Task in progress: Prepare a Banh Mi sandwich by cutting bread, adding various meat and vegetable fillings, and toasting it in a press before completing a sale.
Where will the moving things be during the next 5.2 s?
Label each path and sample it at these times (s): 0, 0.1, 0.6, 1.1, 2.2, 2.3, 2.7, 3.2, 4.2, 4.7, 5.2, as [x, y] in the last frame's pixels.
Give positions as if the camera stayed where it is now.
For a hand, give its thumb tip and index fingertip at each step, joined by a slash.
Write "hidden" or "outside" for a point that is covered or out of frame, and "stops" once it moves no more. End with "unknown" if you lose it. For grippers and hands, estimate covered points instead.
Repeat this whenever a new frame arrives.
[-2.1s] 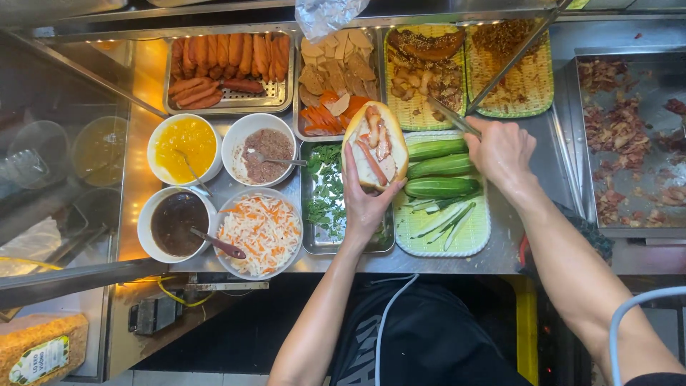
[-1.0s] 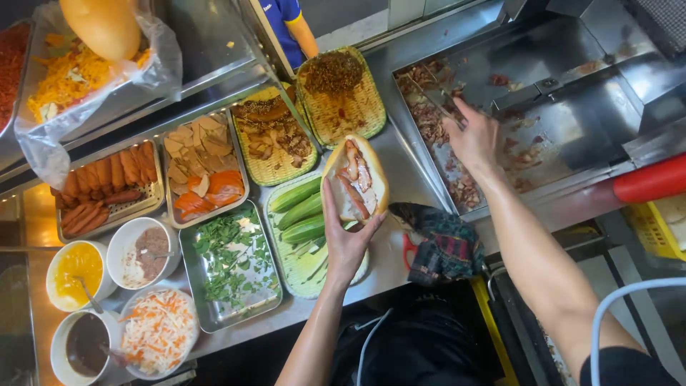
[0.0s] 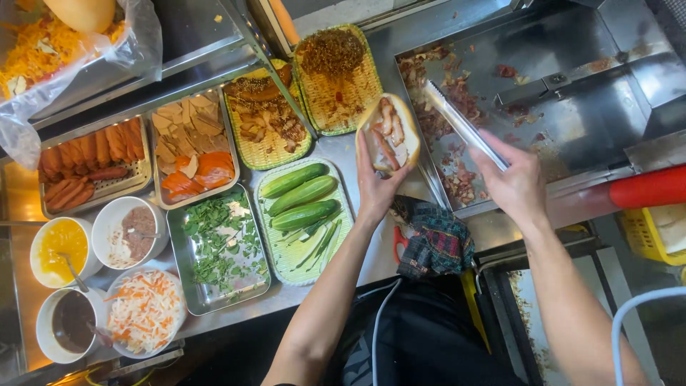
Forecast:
filled baguette sandwich: [389, 135] [393, 132] [380, 129] [382, 140] [314, 169] [298, 174] [269, 183] [274, 181] [327, 163] [326, 165] [313, 176]
metal tongs: [467, 129] [453, 138] [438, 166] [442, 105] [375, 167] [363, 134] [340, 104] [343, 99] [382, 130] [370, 181] [363, 183]
left hand: [412, 166]/[358, 129] [416, 167]/[362, 126] [408, 164]/[348, 127] [409, 172]/[349, 139] [343, 204]/[283, 168] [328, 209]/[266, 174] [293, 218]/[241, 181] [300, 215]/[246, 182] [356, 193]/[298, 164] [359, 197]/[296, 169] [350, 211]/[284, 183]
right hand: [473, 154]/[480, 132] [460, 166]/[469, 143] [447, 198]/[461, 169] [451, 126]/[456, 108] [395, 199]/[398, 165] [376, 163]/[384, 133] [352, 120]/[353, 101] [355, 114]/[356, 96] [399, 153]/[400, 128] [391, 207]/[390, 180] [384, 203]/[381, 173]

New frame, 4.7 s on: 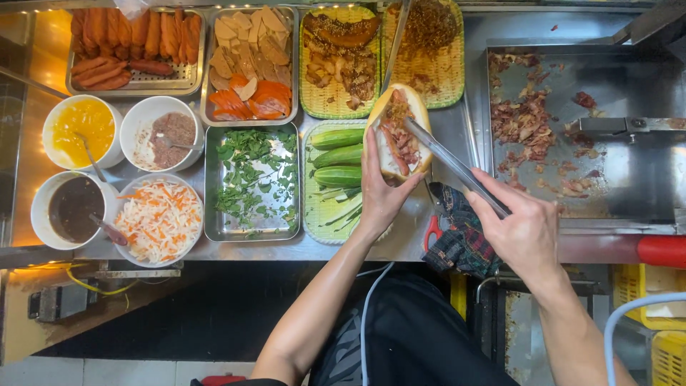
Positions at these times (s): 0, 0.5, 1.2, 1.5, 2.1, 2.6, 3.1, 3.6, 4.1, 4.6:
filled baguette sandwich: [399, 132] [386, 140] [377, 136] [380, 137] [328, 146] [156, 183] outside outside outside outside
metal tongs: [456, 165] [447, 164] [473, 109] [446, 104] [405, 180] [275, 187] outside outside outside outside
left hand: [421, 177]/[366, 127] [411, 189]/[353, 139] [405, 182]/[341, 139] [410, 180]/[343, 139] [371, 180]/[292, 154] [214, 216]/[115, 192] outside outside outside outside
right hand: [471, 198]/[480, 170] [464, 193]/[472, 160] [487, 146]/[497, 113] [455, 124]/[464, 103] [431, 202]/[429, 169] [306, 218]/[300, 177] outside outside outside outside

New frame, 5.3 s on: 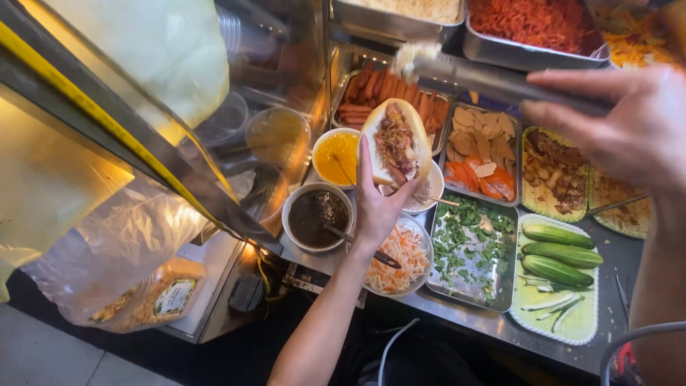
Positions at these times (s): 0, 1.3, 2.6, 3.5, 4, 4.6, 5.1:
filled baguette sandwich: [396, 144] [442, 207] [441, 282] [306, 307] [282, 322] [284, 312] [296, 262]
metal tongs: [504, 84] [520, 252] [513, 328] [474, 282] [492, 285] stops
sauce ladle with brown handle: [352, 240] [352, 240] [352, 240] [352, 240] [337, 239] [362, 209] [393, 262]
left hand: [421, 183]/[360, 137] [464, 259]/[409, 201] [469, 329]/[401, 288] [292, 359]/[269, 316] [275, 380]/[247, 331] [280, 368]/[254, 317] [297, 306]/[269, 258]
right hand: [534, 110]/[537, 83] [541, 294]/[556, 262] outside/[558, 342] [471, 315]/[486, 297] [351, 261]/[350, 245] [408, 214]/[402, 209] [469, 267]/[456, 260]

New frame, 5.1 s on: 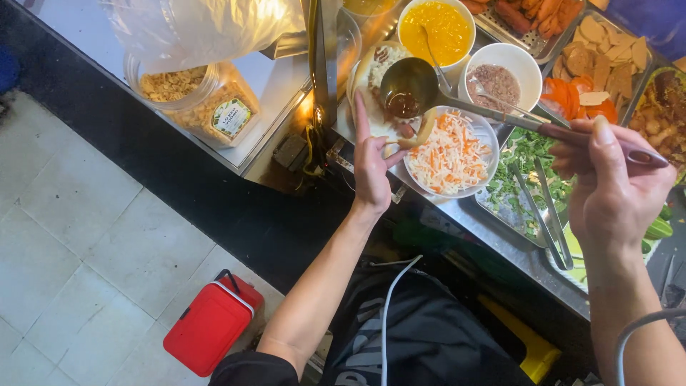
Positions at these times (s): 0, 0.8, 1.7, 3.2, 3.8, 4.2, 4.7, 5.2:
filled baguette sandwich: [390, 99] [386, 110] [481, 151] outside outside outside hidden hidden
sauce ladle with brown handle: [504, 118] [534, 84] [324, 81] stops
left hand: [380, 140]/[359, 91] [369, 165]/[345, 111] [441, 199]/[430, 141] outside outside outside outside outside
right hand: [599, 135]/[578, 132] [658, 152]/[624, 144] [508, 190]/[489, 173] outside outside outside outside outside

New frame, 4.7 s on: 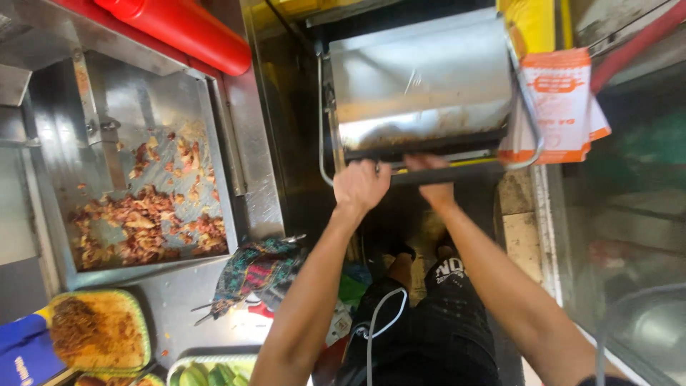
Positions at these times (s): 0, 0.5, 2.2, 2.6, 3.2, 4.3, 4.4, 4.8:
steel sandwich press lid: [420, 86] [387, 177] hidden hidden hidden hidden hidden hidden
left hand: [383, 162]/[372, 177] [327, 257]/[324, 250] outside outside outside outside outside outside
right hand: [411, 165]/[413, 164] [474, 226]/[471, 227] unknown

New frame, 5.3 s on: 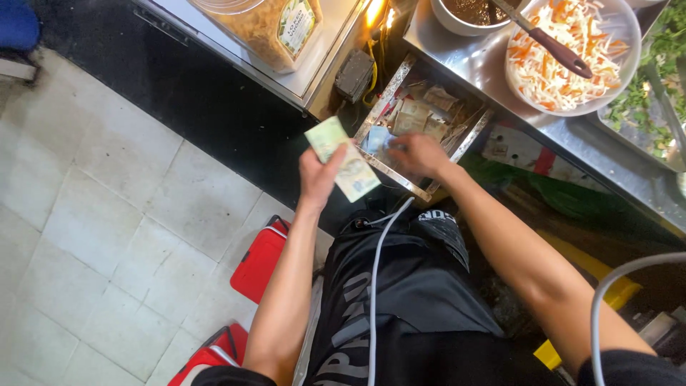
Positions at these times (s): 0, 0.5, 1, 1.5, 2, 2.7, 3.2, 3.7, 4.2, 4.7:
bunch of green, blue and yellow banknotes: [342, 159] [330, 155] [343, 146] [334, 138] [362, 140] [369, 123] [336, 133] [349, 135] [342, 136] [347, 146]
left hand: [348, 151]/[349, 145] [325, 140]/[333, 132] [333, 136]/[355, 134] [331, 132]/[345, 115] [378, 144]/[375, 130] [376, 127]/[383, 121] [346, 133]/[359, 133] [356, 136]/[358, 130] [355, 132]/[365, 136] [354, 150]/[355, 140]
right hand: [389, 150]/[387, 140] [418, 103]/[417, 105] [390, 113]/[397, 90] [431, 111]/[427, 100] [407, 100]/[404, 108] [394, 133]/[387, 117] [404, 130]/[412, 124] [411, 106]/[422, 87] [420, 122]/[429, 104] [413, 124]/[416, 96]

